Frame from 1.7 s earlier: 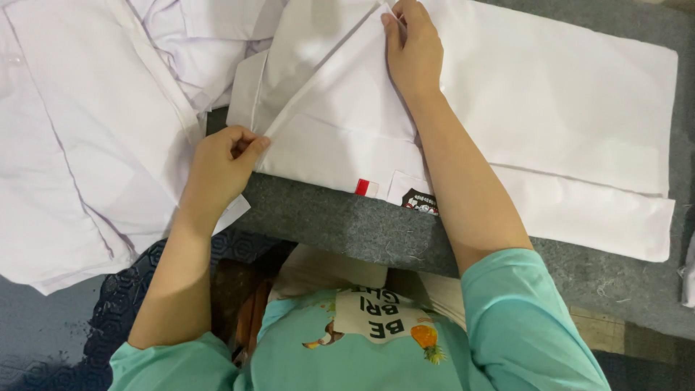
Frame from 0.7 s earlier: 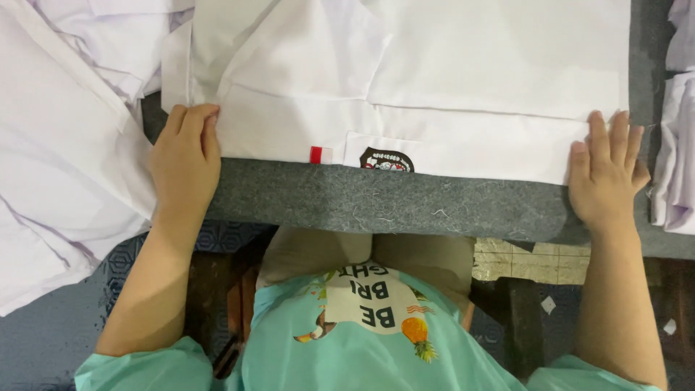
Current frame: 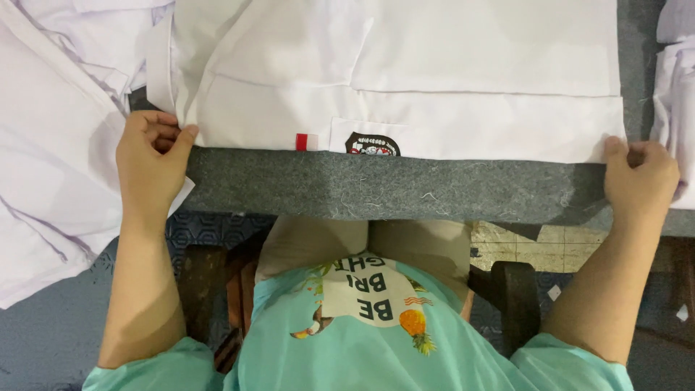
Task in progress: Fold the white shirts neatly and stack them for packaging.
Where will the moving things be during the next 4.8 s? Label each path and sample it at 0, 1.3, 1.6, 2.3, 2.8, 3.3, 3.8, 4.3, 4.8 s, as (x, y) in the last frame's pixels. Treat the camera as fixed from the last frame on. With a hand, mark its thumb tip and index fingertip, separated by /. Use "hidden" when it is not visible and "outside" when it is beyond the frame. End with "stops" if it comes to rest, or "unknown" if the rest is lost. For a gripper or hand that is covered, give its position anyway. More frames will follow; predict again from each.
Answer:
white shirt with black badge and red tag: (393, 54) (389, 73) (387, 74) (387, 75) (396, 68) (398, 64) (404, 64) (402, 65) (398, 66)
left hand: (192, 127)/(174, 125) (190, 153)/(186, 151) (188, 158)/(184, 150) (199, 153)/(184, 155) (253, 72)/(221, 51) (237, 51)/(231, 52) (371, 149)/(365, 108) (327, 151)/(314, 103) (283, 152)/(244, 104)
right hand: (616, 140)/(621, 155) (616, 166)/(628, 180) (614, 163)/(628, 173) (623, 159)/(627, 176) (622, 121)/(628, 109) (615, 124)/(633, 129) (492, 148)/(515, 107) (464, 155)/(477, 120) (573, 133)/(608, 109)

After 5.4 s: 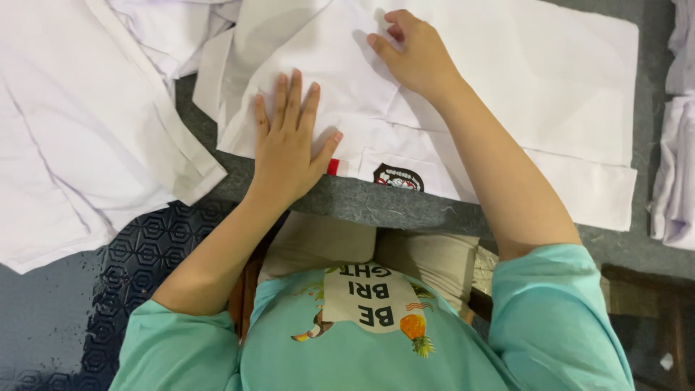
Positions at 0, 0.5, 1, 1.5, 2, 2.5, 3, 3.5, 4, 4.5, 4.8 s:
white shirt with black badge and red tag: (429, 89) (428, 78) (414, 70) (419, 76) (423, 76) (423, 69) (418, 69) (419, 71) (417, 66) (411, 60) (412, 60)
left hand: (338, 134)/(315, 84) (320, 117)/(288, 65) (319, 109)/(319, 105) (296, 69)/(294, 50) (304, 107)/(301, 56) (294, 105)/(298, 50) (289, 103)/(268, 28) (299, 95)/(273, 87) (275, 82)/(271, 81) (171, 104)/(187, 111) (188, 138)/(185, 157)
right hand: (371, 38)/(386, 20) (353, 5)/(366, 15) outside (394, 80)/(410, 97) (383, 109)/(383, 94) (375, 116)/(373, 100) (374, 120)/(364, 93) (390, 94)/(386, 86) (384, 86)/(378, 79) (382, 82)/(375, 81) (386, 80)/(378, 78)

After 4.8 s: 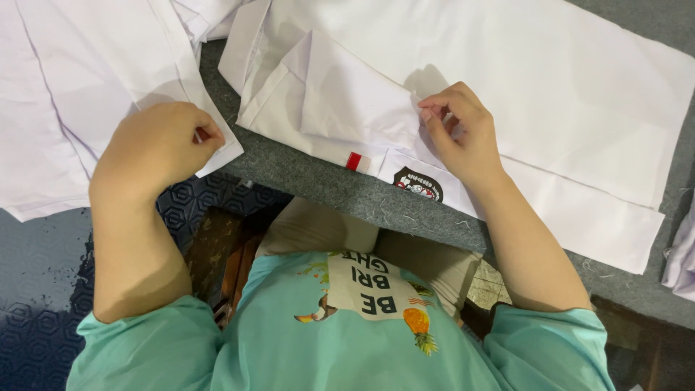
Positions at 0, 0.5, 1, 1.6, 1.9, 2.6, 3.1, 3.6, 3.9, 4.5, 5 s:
left hand: (210, 140)/(204, 159) (372, 117)/(377, 100) (351, 103)/(348, 102) (313, 149)/(313, 146) (316, 148)/(315, 146) (341, 160)/(340, 159) (326, 159)/(320, 161) (244, 163)/(214, 193) (256, 130)/(236, 134) (241, 126)/(234, 136) (211, 114)/(223, 141)
right hand: (428, 110)/(420, 108) (396, 139)/(398, 138) (397, 137)/(398, 138) (398, 137)/(397, 136) (399, 136)/(398, 136) (399, 137)/(398, 137) (399, 139)/(398, 137) (399, 136)/(395, 140) (396, 138)/(395, 138) (399, 135)/(395, 139) (408, 132)/(404, 131)

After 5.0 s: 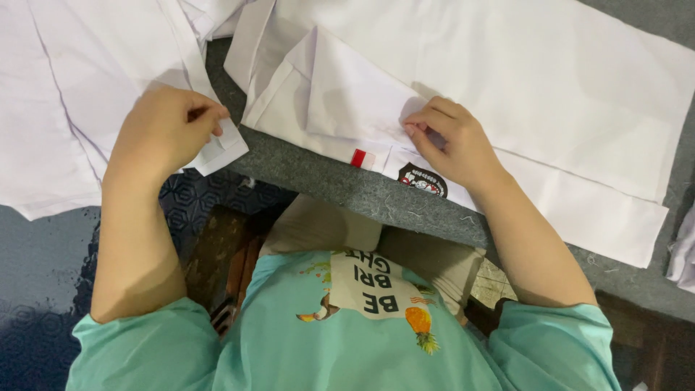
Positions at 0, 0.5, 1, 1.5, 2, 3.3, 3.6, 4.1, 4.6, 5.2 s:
white shirt with black badge and red tag: (463, 92) (486, 105) (487, 109) (491, 105) (506, 113) (506, 126) (506, 126) (506, 126) (506, 126) (480, 127)
left hand: (215, 110)/(227, 136) (347, 64)/(332, 28) (312, 50)/(291, 70) (312, 46)/(296, 64) (280, 112)/(253, 121) (399, 145)/(388, 112) (429, 169)/(433, 119) (354, 147)/(343, 97) (325, 119)/(313, 75) outside
right hand: (409, 126)/(405, 126) (651, 192)/(650, 195) (678, 185)/(677, 223) (661, 184)/(670, 211) (671, 259)/(660, 297) (563, 210)/(599, 187) (447, 225)/(445, 182) (614, 236)/(647, 215) (645, 233)/(662, 226) outside

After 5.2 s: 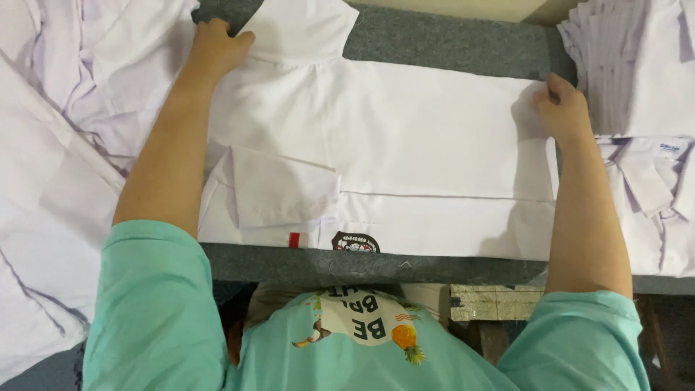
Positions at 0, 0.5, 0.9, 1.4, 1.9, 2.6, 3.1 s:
white shirt with black badge and red tag: (375, 157) (375, 162) (372, 160) (375, 178) (376, 182) (375, 187) (378, 188)
left hand: (248, 35)/(231, 33) (233, 37)/(239, 46) (239, 32)/(220, 30) (209, 115)/(218, 114) (245, 142)/(251, 122) (224, 146)/(204, 144) (219, 142)/(204, 128)
right hand: (545, 98)/(561, 102) (536, 88)/(541, 88) (535, 88)/(537, 87) (568, 151)/(567, 145) (554, 189)/(549, 170) (551, 171)/(564, 164) (560, 168)/(579, 151)

